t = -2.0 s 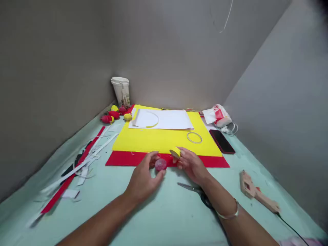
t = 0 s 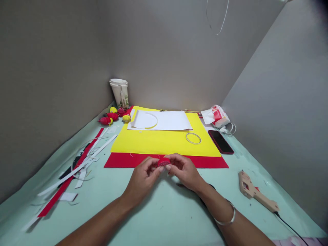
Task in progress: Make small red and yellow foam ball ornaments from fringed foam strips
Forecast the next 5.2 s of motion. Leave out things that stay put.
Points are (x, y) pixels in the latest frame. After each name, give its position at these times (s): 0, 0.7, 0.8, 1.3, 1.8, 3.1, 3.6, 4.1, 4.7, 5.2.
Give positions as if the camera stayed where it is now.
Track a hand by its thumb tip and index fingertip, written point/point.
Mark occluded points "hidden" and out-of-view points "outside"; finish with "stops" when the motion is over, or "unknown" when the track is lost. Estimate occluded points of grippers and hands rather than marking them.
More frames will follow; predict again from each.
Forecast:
red foam coil: (164, 163) (164, 169) (164, 171) (166, 172) (167, 171) (166, 170) (168, 168) (164, 168) (165, 169) (169, 167)
left hand: (163, 167)/(163, 166) (157, 169)/(163, 165) (156, 171)/(164, 166) (157, 173)/(163, 167) (157, 171)/(162, 166) (158, 171)/(163, 165) (157, 172)/(163, 167) (154, 170)/(161, 165) (155, 170)/(161, 165) (157, 169)/(159, 158)
right hand: (166, 166)/(166, 161) (170, 173)/(165, 166) (170, 176)/(165, 166) (174, 177)/(170, 170) (173, 176)/(170, 173) (172, 174)/(170, 167) (171, 171)/(167, 163) (171, 172)/(168, 164) (172, 173)/(169, 167) (176, 169)/(172, 167)

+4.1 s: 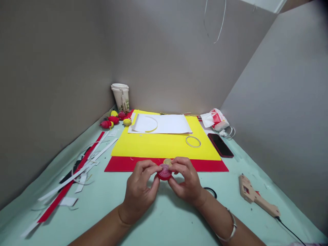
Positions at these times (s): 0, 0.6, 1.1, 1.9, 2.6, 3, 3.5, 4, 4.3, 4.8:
red foam coil: (165, 172) (166, 173) (170, 172) (156, 163) (162, 175) (161, 177) (161, 177) (161, 177) (161, 177) (160, 181)
yellow foam coil: (168, 162) (168, 162) (168, 162) (168, 163) (168, 162) (167, 166) (164, 165) (163, 168) (157, 163) (161, 174)
left hand: (155, 175)/(161, 169) (155, 174)/(162, 169) (158, 174)/(159, 162) (155, 161)/(152, 158) (160, 171)/(159, 170) (162, 169)/(165, 166) (161, 168)/(163, 164) (163, 170)/(163, 168) (157, 163)/(156, 161) (149, 159)/(151, 163)
right hand: (172, 176)/(169, 169) (173, 177)/(170, 172) (177, 173)/(173, 172) (167, 169)/(170, 155) (169, 167)/(170, 159) (171, 161)/(165, 167) (168, 166)/(168, 164) (166, 170)/(167, 166) (164, 176)/(166, 155) (163, 184)/(159, 166)

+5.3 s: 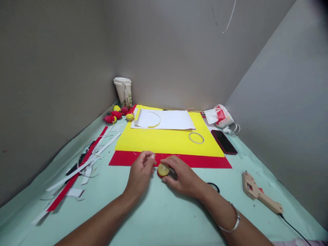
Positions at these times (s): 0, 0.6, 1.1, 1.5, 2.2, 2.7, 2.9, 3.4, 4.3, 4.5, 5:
red foam coil: (162, 175) (166, 165) (162, 165) (164, 165) hidden hidden hidden hidden hidden hidden hidden
yellow foam coil: (163, 169) (170, 160) (166, 164) (168, 162) stops
yellow and red foam ball: (130, 118) (130, 118) (130, 118) (130, 118) (130, 118) (130, 118) (125, 122) hidden hidden hidden hidden
left hand: (155, 155)/(155, 158) (161, 159)/(162, 161) (166, 165)/(165, 163) (165, 163)/(163, 163) (173, 183)/(169, 195) (177, 195)/(172, 200) (176, 194)/(170, 200) (175, 197)/(169, 199) (174, 195)/(171, 198) (177, 193)/(175, 199) unknown
right hand: (165, 179)/(160, 164) (168, 168)/(170, 151) (168, 172)/(164, 156) (169, 169)/(167, 155) (141, 117)/(142, 120) (124, 117)/(127, 114) (123, 118)/(126, 114) (121, 116)/(125, 112) (115, 117)/(115, 113) (116, 117)/(117, 114) (113, 115)/(116, 112)

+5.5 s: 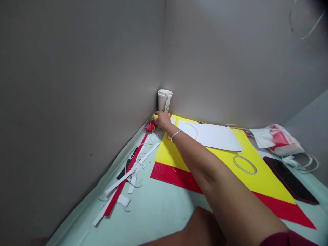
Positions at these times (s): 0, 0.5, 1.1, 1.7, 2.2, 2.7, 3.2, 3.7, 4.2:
yellow and red foam ball: hidden hidden hidden hidden hidden (164, 127) (164, 127) (160, 127) (157, 126)
left hand: (232, 222)/(243, 236) (237, 244)/(232, 242) (239, 244)/(233, 244) (239, 243)/(238, 242) (236, 241)/(238, 241) (240, 245)/(229, 243) (241, 245)/(225, 244) (237, 244)/(229, 241) (237, 243)/(231, 238)
right hand: (153, 117)/(156, 115) (147, 128)/(148, 124) (148, 125)/(150, 121) (147, 127)/(150, 124) (148, 125)/(152, 124) (165, 118)/(167, 116) (162, 123)/(164, 121) (158, 125)/(161, 121) (156, 125)/(158, 124)

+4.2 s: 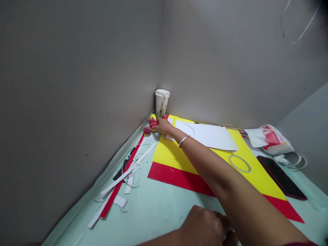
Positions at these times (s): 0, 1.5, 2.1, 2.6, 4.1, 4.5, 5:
left hand: (232, 240)/(227, 236) (233, 239)/(224, 239) (236, 241)/(225, 240) (230, 238)/(221, 239) (233, 237)/(228, 241) (234, 241)/(223, 240) (233, 239)/(224, 240)
right hand: (153, 126)/(156, 124) (146, 126)/(147, 123) (161, 119)/(162, 116) (165, 124)/(166, 121) (157, 120)/(159, 118) (160, 118)/(162, 116) (152, 124)/(156, 124)

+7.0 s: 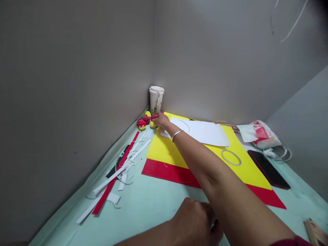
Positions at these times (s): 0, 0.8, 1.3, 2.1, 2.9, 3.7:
right hand: (153, 119)/(155, 117) (148, 121)/(152, 120) (147, 122)/(150, 120) (149, 122)/(151, 119) (149, 122)/(151, 119) (142, 120)/(144, 117)

